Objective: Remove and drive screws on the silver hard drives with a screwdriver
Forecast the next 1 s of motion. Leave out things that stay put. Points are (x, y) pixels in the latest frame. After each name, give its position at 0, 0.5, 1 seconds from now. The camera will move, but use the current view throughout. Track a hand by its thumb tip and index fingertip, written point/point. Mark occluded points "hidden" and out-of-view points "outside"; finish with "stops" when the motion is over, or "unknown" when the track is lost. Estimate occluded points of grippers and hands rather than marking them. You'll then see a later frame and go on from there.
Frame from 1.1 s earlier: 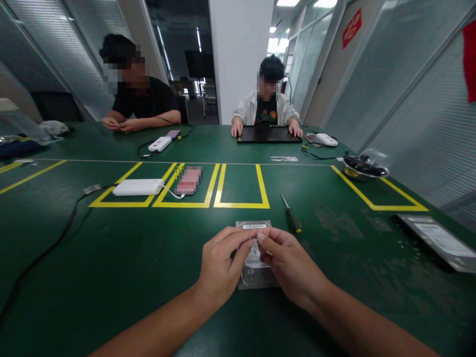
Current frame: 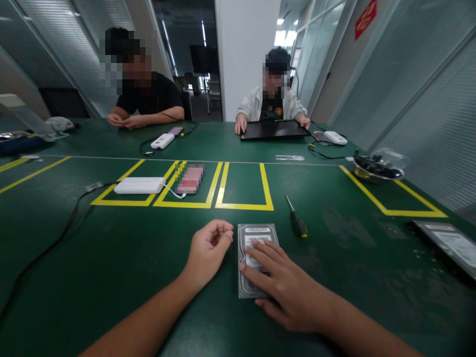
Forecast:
left hand: (232, 231)/(232, 231) (234, 225)/(235, 224) (233, 220)/(233, 222)
right hand: (263, 302)/(240, 268) (253, 312)/(234, 275) (249, 315)/(232, 275)

